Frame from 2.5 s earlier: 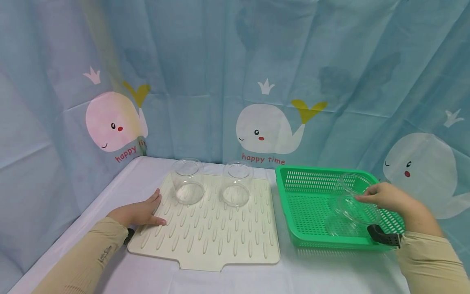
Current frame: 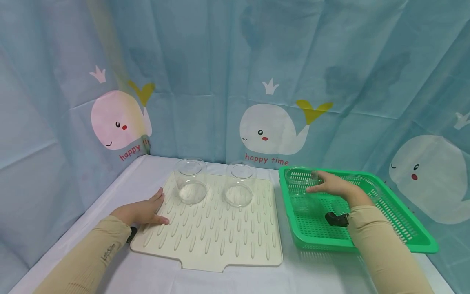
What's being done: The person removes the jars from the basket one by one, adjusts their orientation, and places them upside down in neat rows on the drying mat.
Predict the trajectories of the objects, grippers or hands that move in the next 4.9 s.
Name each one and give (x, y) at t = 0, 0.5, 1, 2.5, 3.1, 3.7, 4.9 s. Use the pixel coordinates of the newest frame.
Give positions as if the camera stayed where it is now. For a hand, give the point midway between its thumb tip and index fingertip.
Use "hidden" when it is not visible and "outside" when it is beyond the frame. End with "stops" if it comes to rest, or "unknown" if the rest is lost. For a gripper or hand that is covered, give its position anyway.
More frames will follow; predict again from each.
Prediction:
clear plastic jar: (303, 190) (303, 184) (304, 183) (248, 185) (238, 205) (236, 194) (235, 173)
right hand: (306, 182) (303, 172) (303, 173) (248, 187) (234, 205) (240, 193) (254, 168)

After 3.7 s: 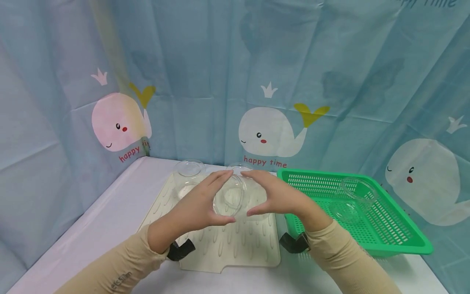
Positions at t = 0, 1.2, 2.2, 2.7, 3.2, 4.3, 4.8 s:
clear plastic jar: (235, 194) (234, 174) (235, 180) (234, 179) (219, 189) (179, 214) (176, 214)
left hand: (229, 195) (206, 175) (211, 191) (193, 184) (165, 177) (153, 202) (156, 204)
right hand: (238, 194) (252, 170) (247, 173) (244, 172) (222, 184) (176, 204) (173, 204)

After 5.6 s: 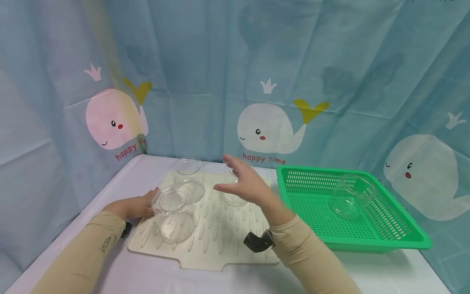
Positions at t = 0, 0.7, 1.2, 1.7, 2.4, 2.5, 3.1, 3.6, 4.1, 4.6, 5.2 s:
clear plastic jar: (352, 197) (352, 197) (352, 197) (351, 195) (346, 196) (342, 196) (314, 192) (300, 189) (300, 187) (300, 182) (302, 178)
right hand: (213, 172) (302, 154) (345, 164) (357, 176) (354, 185) (351, 186) (321, 180) (308, 182) (304, 177) (299, 169) (301, 167)

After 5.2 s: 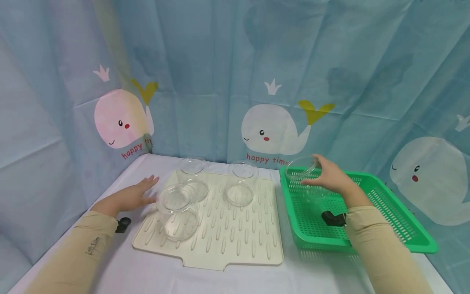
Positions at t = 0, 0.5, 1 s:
clear plastic jar: (305, 180) (301, 166) (279, 167)
left hand: (152, 190) (148, 162) (181, 164)
right hand: (304, 168) (301, 160) (277, 168)

